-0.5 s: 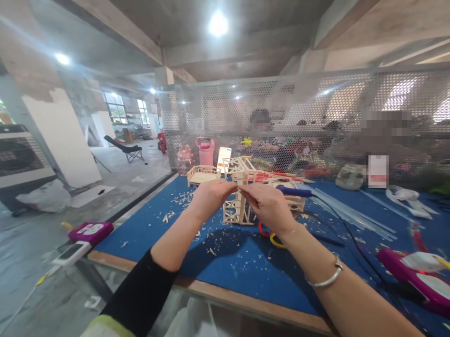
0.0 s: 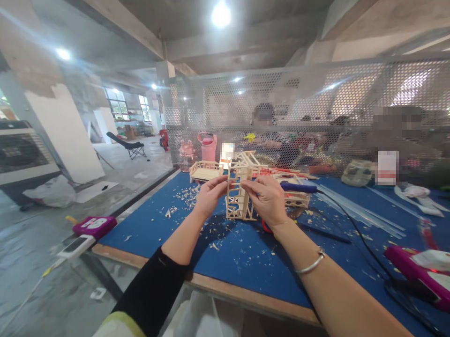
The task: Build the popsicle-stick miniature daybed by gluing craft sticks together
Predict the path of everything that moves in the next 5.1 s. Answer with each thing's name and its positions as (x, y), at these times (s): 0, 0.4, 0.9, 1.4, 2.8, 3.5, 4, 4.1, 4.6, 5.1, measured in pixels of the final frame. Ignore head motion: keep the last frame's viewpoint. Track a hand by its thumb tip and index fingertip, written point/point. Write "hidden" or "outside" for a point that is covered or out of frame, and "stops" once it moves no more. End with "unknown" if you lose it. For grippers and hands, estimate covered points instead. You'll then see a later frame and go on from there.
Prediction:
short wooden stick piece: (236, 182) (237, 184) (249, 187) (244, 184) (251, 195) (247, 197) (249, 198) (249, 198) (248, 196) (253, 195)
left hand: (230, 183)/(230, 177) (237, 186)/(228, 172) (235, 183)/(225, 170) (240, 187)/(237, 178) (247, 186)/(248, 187) (250, 193)/(252, 183) (249, 193)/(253, 184) (249, 193)/(252, 184) (249, 188)/(251, 183) (244, 186)/(251, 182)
right hand: (243, 185)/(239, 185) (240, 186)/(237, 186) (250, 189)/(246, 187) (247, 183)/(243, 184) (254, 200)/(249, 201) (250, 203)/(245, 202) (252, 207)/(248, 208) (251, 204)/(247, 204) (251, 201)/(244, 201) (254, 200)/(251, 202)

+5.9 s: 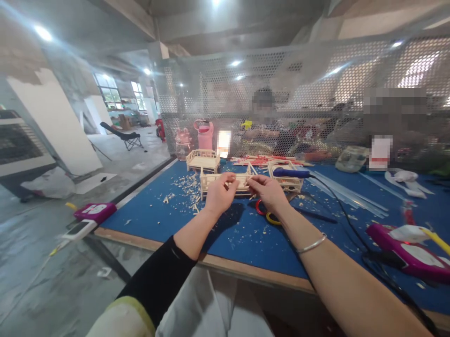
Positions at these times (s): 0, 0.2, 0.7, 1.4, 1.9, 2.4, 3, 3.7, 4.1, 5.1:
short wooden stick piece: (247, 179) (245, 179) (241, 183) (242, 180) (278, 169) (242, 180) (242, 184) (245, 182) (288, 162) (267, 170)
left hand: (235, 180)/(234, 176) (205, 169)/(205, 160) (228, 166)/(233, 163) (240, 175)/(246, 170) (242, 175)/(245, 170) (241, 175)/(245, 171) (241, 176)/(245, 170) (233, 167)/(236, 163) (215, 159)/(216, 154) (195, 162)/(200, 166)
right hand: (245, 180)/(246, 184) (244, 179)/(244, 182) (239, 183)/(237, 187) (242, 181)/(240, 184) (270, 170)/(270, 176) (243, 183)/(239, 185) (240, 186)/(236, 186) (245, 186)/(244, 188) (282, 165)/(280, 166) (264, 172)/(263, 174)

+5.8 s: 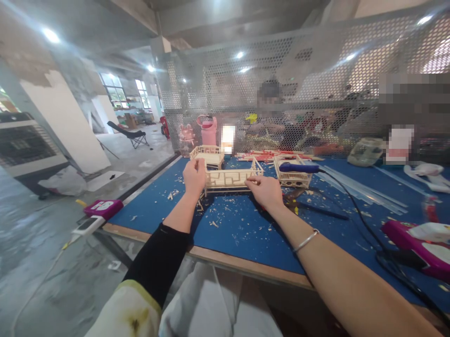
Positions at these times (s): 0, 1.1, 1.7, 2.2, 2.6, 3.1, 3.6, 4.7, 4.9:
short wooden stick piece: (250, 178) (258, 164) (263, 175) (260, 178) (257, 181) (254, 184) (247, 177) (247, 178) (251, 177)
left hand: (201, 159)/(205, 163) (246, 173)/(253, 167) (247, 172)/(253, 164) (247, 172)/(254, 165) (246, 172)/(252, 165) (246, 173)/(252, 165) (244, 165)/(251, 160) (246, 173)/(252, 161) (243, 166)/(247, 159)
right hand: (247, 181)/(246, 181) (262, 167)/(260, 181) (265, 178)/(265, 183) unknown

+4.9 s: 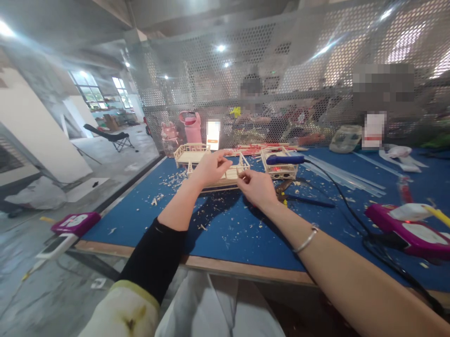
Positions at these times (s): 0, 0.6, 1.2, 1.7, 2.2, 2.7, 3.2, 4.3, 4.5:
red and yellow handled scissors: (280, 198) (280, 198) (280, 198) (280, 198) (280, 198) (280, 198) (280, 198) (297, 197) (288, 247)
short wooden stick piece: (238, 174) (249, 180) (238, 174) (255, 169) (246, 175) (245, 178) (243, 198) (259, 247) (273, 241)
left hand: (229, 164)/(232, 156) (215, 168)/(218, 158) (227, 181)/(237, 164) (228, 176)/(236, 162) (227, 177)/(237, 161) (232, 162)/(233, 153) (245, 201)/(244, 205) (261, 230)/(253, 234) (276, 228)/(266, 234)
right hand: (241, 180)/(237, 181) (252, 185)/(250, 188) (241, 180)/(241, 183) (256, 174)/(254, 170) (247, 179)/(243, 180) (244, 178)/(246, 181) (266, 188)/(270, 191) (299, 206)/(295, 201) (298, 269)/(301, 257)

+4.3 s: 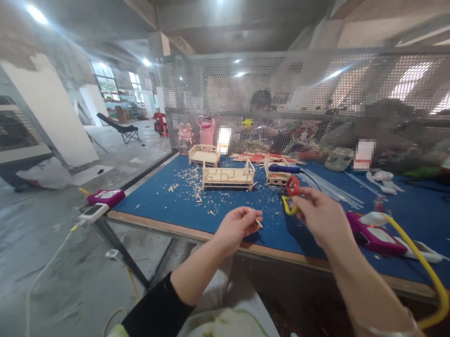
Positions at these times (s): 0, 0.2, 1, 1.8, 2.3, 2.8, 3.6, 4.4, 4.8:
red and yellow handled scissors: (291, 194) (280, 227) (273, 244) (274, 221) (266, 183) (266, 191) (267, 193) (283, 193) (287, 190)
short wooden stick piece: (259, 223) (269, 220) (256, 195) (261, 193) (251, 171) (249, 175) (255, 183) (251, 191) (242, 176)
left hand: (262, 209)/(255, 216) (273, 209)/(264, 217) (254, 190)/(248, 192) (264, 197)/(256, 198) (250, 170)/(255, 178) (249, 179)/(256, 181) (251, 187)/(257, 190) (247, 192)/(253, 192) (239, 180)/(239, 177)
right hand: (291, 199)/(289, 196) (285, 238)/(288, 234) (258, 248)/(252, 239) (262, 239)/(260, 233) (264, 194)/(254, 185) (265, 199)/(267, 198) (265, 201)/(266, 200) (277, 191)/(286, 193) (242, 182)/(236, 179)

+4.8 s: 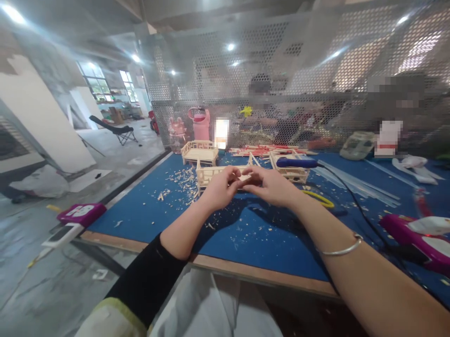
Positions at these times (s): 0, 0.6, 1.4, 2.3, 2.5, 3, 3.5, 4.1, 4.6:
short wooden stick piece: (244, 178) (238, 177) (242, 175) (272, 159) (252, 178) (243, 176) stops
left hand: (240, 183)/(240, 179) (230, 169)/(240, 157) (239, 172)/(247, 155) (242, 170)/(247, 155) (242, 171)/(248, 157) (242, 172)/(247, 156) (235, 165)/(243, 149) (237, 169)/(244, 149) (239, 169)/(245, 151)
right hand: (245, 185)/(237, 182) (238, 179)/(236, 179) (240, 176)/(235, 176) (268, 162)/(270, 177) (254, 177)/(252, 183) (245, 180)/(239, 180) stops

